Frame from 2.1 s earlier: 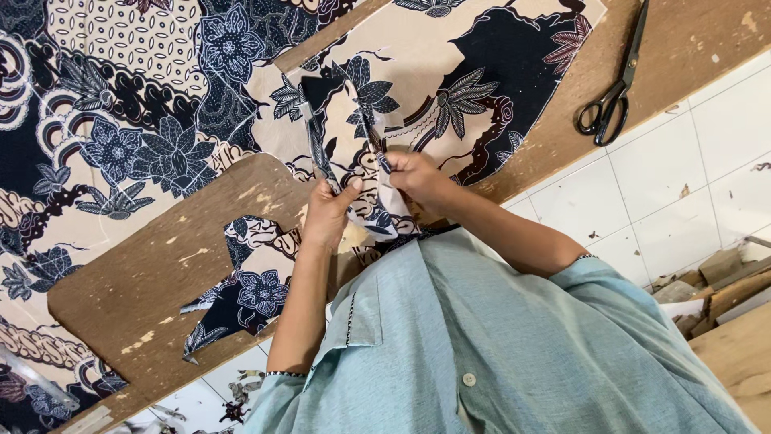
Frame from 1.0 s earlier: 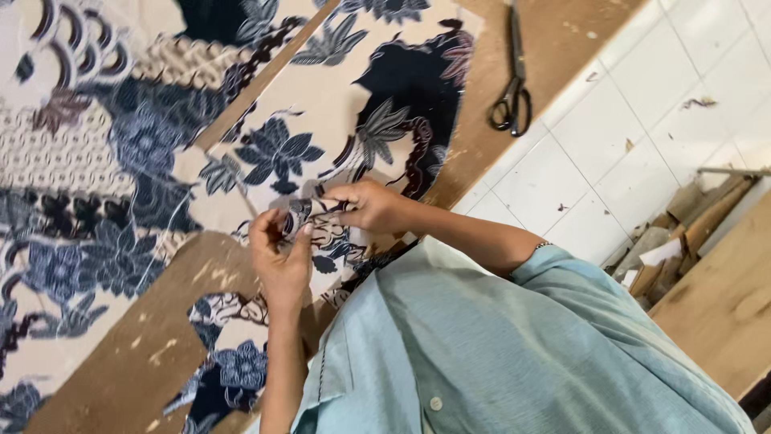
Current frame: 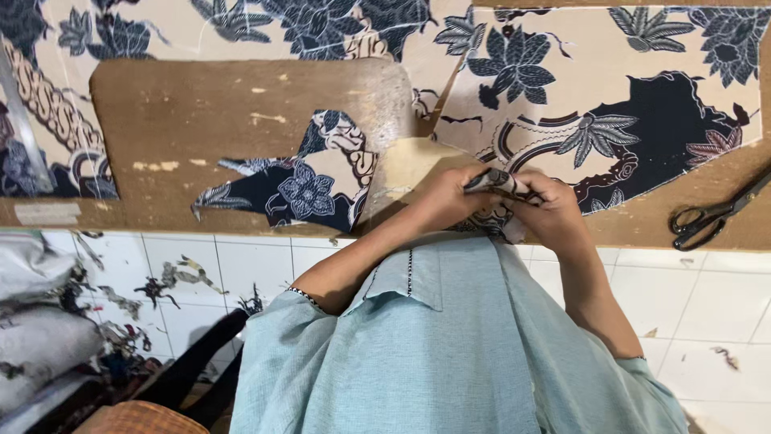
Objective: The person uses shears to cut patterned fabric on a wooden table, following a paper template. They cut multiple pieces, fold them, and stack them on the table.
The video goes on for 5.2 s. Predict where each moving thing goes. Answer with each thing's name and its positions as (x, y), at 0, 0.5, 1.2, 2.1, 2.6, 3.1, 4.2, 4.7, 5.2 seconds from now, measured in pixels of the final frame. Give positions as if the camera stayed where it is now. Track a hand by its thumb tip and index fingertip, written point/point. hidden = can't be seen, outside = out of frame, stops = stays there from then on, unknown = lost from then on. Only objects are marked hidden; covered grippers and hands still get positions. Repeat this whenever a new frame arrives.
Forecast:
small folded batik fabric pieces: (500, 187) (533, 192) outside outside stops
large cut batik fabric panel: (596, 108) (596, 108) (596, 108) (596, 108) (596, 108) (596, 108) (657, 76) (707, 84) (635, 95)
crumpled batik fabric offcut: hidden outside outside outside outside outside (392, 147) (406, 132) (406, 132)
left hand: (498, 202)/(502, 175) (419, 150)/(408, 156) (542, 158)/(552, 145) (516, 158)/(514, 136) (511, 171)/(511, 148) (680, 170)/(734, 138) (411, 162)/(384, 139) (518, 122)/(504, 84) (560, 103)/(548, 70)
right hand: (508, 203)/(506, 188) (511, 209)/(526, 175) outside outside outside outside (650, 90)/(670, 100) (732, 110)/outside (707, 91)/(721, 82)

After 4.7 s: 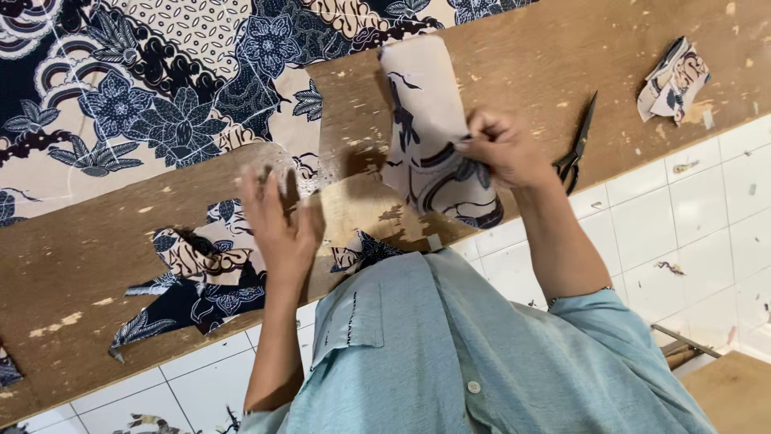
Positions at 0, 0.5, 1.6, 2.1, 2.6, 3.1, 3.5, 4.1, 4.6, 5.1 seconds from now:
large cut batik fabric panel: (436, 133) (410, 134) (414, 139) (418, 141) (415, 138) (415, 133) (416, 139) (425, 102) (375, 134) (391, 135)
left hand: (302, 202)/(271, 173) (346, 162)/(324, 135) (358, 140)/(340, 124) (358, 142)/(332, 110) (360, 145)/(336, 111) (354, 139)/(332, 108) (357, 139)/(336, 105) (323, 104)/(316, 97) (290, 123)/(304, 117) (324, 128)/(304, 98)
right hand: (459, 151)/(483, 147) (461, 116)/(466, 109) (459, 108)/(462, 106) (463, 105)/(460, 110) (455, 112)/(459, 113) (451, 107)/(458, 112) (454, 103)/(448, 114) (432, 171)/(430, 167) (402, 188)/(407, 176) (460, 148)/(476, 128)

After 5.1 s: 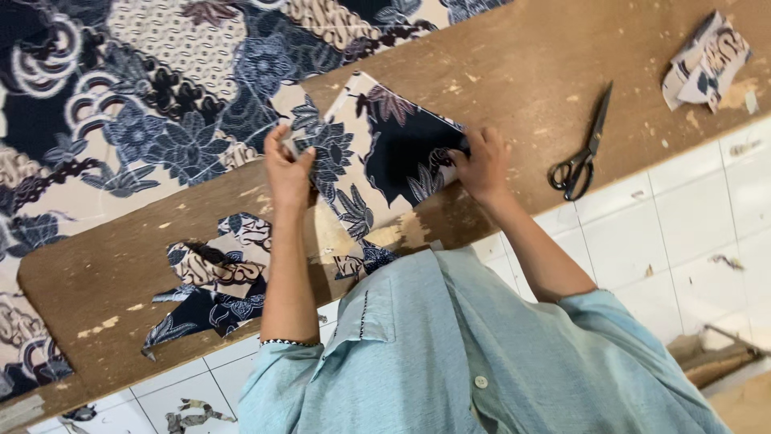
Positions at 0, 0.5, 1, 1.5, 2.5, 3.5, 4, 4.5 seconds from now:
large cut batik fabric panel: (376, 151) (388, 148) (387, 147) (385, 144) (393, 137) (436, 131) (437, 133) (429, 138)
left hand: (314, 153)/(292, 127) (348, 190)/(313, 158) (344, 186)/(314, 162) (342, 182)/(320, 163) (341, 167)/(340, 170) (367, 191)/(364, 180) (381, 204)/(371, 185) (393, 222)/(381, 184)
right hand: (451, 153)/(464, 132) (466, 160)/(476, 156) (472, 153)/(479, 150) (471, 151)/(475, 149) (417, 219)/(415, 180) (480, 156)/(461, 144) (451, 170)/(442, 161) (438, 173)/(430, 163)

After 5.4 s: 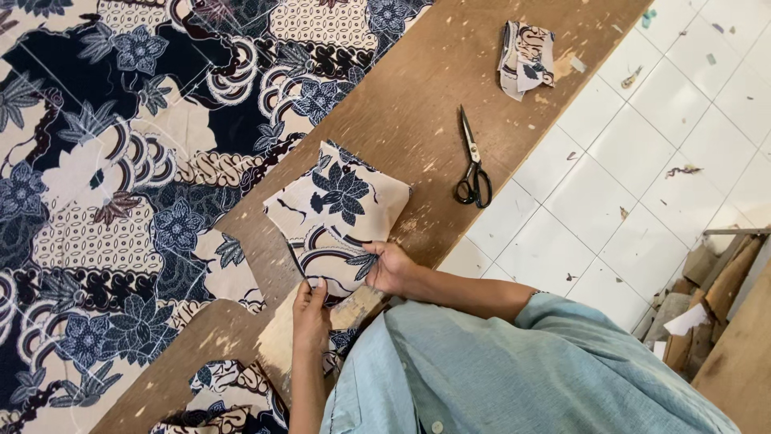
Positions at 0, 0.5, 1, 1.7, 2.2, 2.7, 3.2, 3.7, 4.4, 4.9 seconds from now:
large cut batik fabric panel: (337, 217) (337, 222) (338, 212) (335, 220) (336, 222) (339, 224) (316, 232) (323, 233) (319, 248) (321, 246)
left hand: (321, 279)/(326, 272) (321, 282)/(323, 275) (329, 281)/(326, 272) (316, 282)/(313, 303) (310, 281)/(316, 294) (311, 284)/(314, 293) (255, 288)/(256, 277) (268, 307)/(257, 306) (295, 281)/(292, 281) (293, 281)/(294, 280)
right hand: (364, 244)/(345, 248) (363, 247)/(343, 253) (390, 214)/(377, 209) (401, 203)/(399, 187) (403, 197)/(407, 200) (410, 209)/(409, 191) (391, 251)/(380, 239) (392, 245)/(385, 240) (385, 277)/(376, 271) (388, 237)/(381, 230)

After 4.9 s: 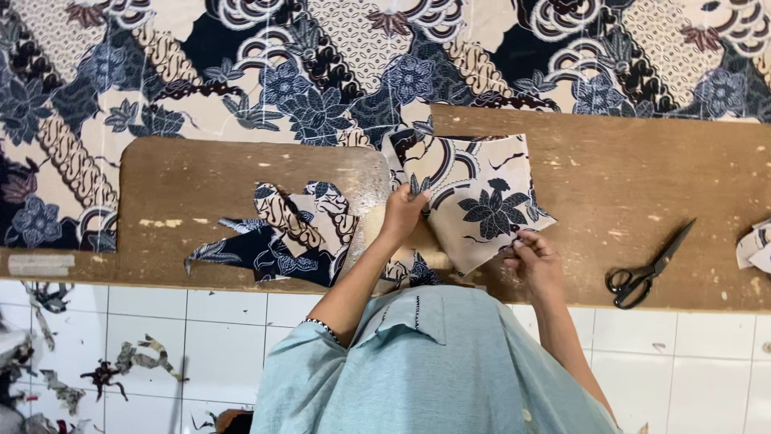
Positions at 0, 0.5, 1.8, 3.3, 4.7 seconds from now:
large cut batik fabric panel: (470, 195) (457, 202) (438, 201) (438, 198) (576, 203)
left hand: (428, 195)/(428, 194) (421, 191)/(420, 191) (398, 181)/(399, 176) (412, 170)/(405, 172) (509, 194)/(532, 178)
right hand: (517, 245)/(516, 235) (502, 255)/(498, 249) (496, 238)/(503, 231) (506, 257)/(510, 257) (632, 198)/(640, 188)

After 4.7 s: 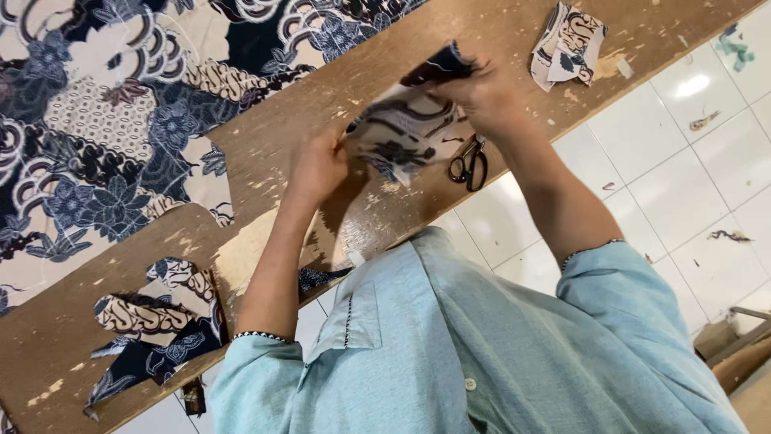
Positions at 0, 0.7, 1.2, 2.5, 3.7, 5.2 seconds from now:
large cut batik fabric panel: (407, 115) (321, 134) (322, 137) (424, 109) (438, 94) (438, 94)
left hand: (339, 148)/(349, 119) (286, 173)/(279, 153) (301, 149)/(305, 155) (394, 180)/(396, 158) (376, 190)/(365, 175) (367, 191)/(347, 177)
right hand: (425, 86)/(424, 73) (409, 202)/(393, 200) (397, 194)/(393, 183) (466, 113)/(458, 89) outside (701, 9)/outside

